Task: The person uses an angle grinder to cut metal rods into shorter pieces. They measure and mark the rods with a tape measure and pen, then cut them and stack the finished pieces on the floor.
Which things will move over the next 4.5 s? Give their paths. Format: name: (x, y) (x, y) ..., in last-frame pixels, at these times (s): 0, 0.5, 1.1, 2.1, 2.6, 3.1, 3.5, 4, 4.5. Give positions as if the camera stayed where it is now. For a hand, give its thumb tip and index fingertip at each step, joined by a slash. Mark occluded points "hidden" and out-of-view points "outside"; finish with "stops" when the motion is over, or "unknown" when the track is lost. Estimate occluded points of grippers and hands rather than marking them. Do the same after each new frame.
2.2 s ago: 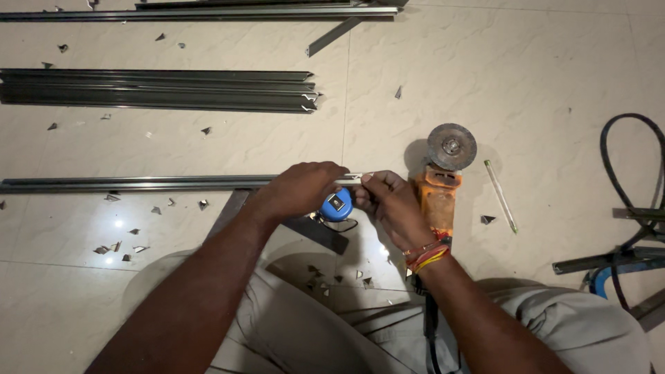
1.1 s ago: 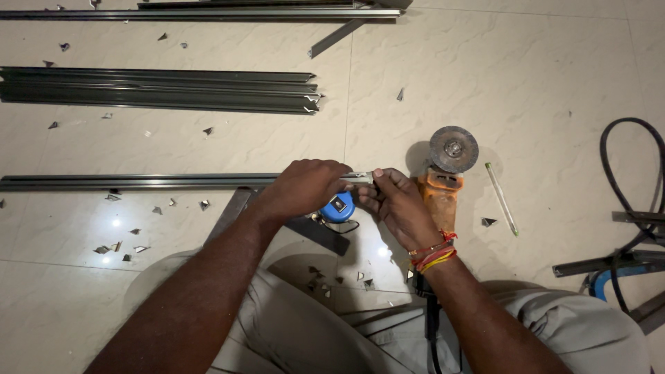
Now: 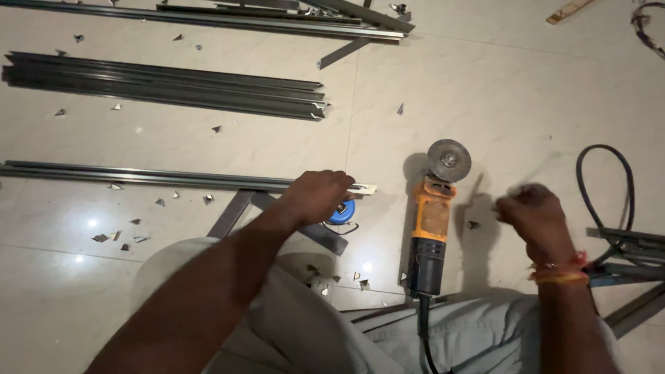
pen with green end: (532, 179) (411, 204) (407, 206) (408, 202) (409, 202) (406, 203) (413, 201) (406, 177) (402, 186)
shiny grooved metal channel: (183, 179) (186, 179) (188, 180) (188, 180) (189, 180) (188, 181) (189, 180) (190, 180) (173, 131)
left hand: (347, 201)/(347, 189) (348, 202)/(349, 190) (349, 202)/(349, 192) (346, 204)/(349, 190) (347, 202)/(347, 190) (345, 204)/(348, 190) (346, 203)/(347, 190) (353, 204)/(355, 194) (324, 166)/(325, 154)
right hand: (499, 197)/(505, 191) (390, 198)/(391, 188) (384, 202)/(382, 193) (384, 199)/(382, 191) (385, 198)/(382, 191) (384, 199)/(381, 191) (397, 205)/(394, 206) (387, 188)/(377, 198) (376, 195)/(370, 206)

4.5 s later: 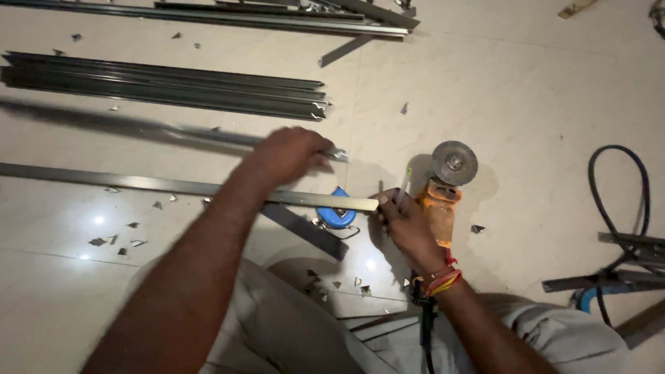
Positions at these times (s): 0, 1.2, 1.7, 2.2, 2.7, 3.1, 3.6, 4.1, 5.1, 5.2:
orange and black angle grinder: (439, 221) (439, 221) (439, 221) (436, 223) (433, 222) (432, 221) (479, 210) (476, 214) (445, 214) (444, 215)
pen with green end: (403, 190) (336, 190) (348, 236) (346, 270) stops
shiny grooved metal channel: (171, 131) (158, 118) stops
long flat grey metal strip: (183, 187) (177, 138) (181, 147) (178, 148) (169, 144) stops
blue tape measure: (336, 211) (339, 186) (339, 193) stops
left hand: (326, 166)/(328, 153) (339, 165)/(350, 155) (350, 180)/(356, 163) (350, 173)/(351, 151) (423, 264)/(405, 241) (449, 261)/(446, 251) (450, 261)/(443, 216) (448, 308)/(494, 249) (361, 163)/(344, 157) (366, 169)/(348, 161)
right hand: (380, 196)/(373, 207) (342, 203)/(354, 182) (359, 252)/(366, 237) (427, 228)/(442, 225) (415, 219)/(431, 222) (426, 201)/(417, 216) (486, 199)/(453, 200) (492, 194)/(458, 193) (444, 217)/(463, 198) (443, 217)/(463, 198)

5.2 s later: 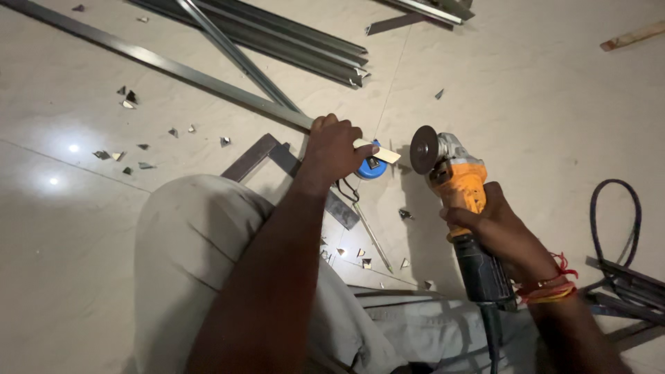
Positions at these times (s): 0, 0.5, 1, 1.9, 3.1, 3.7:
long flat grey metal strip: (189, 75) (196, 84) (205, 88) stops

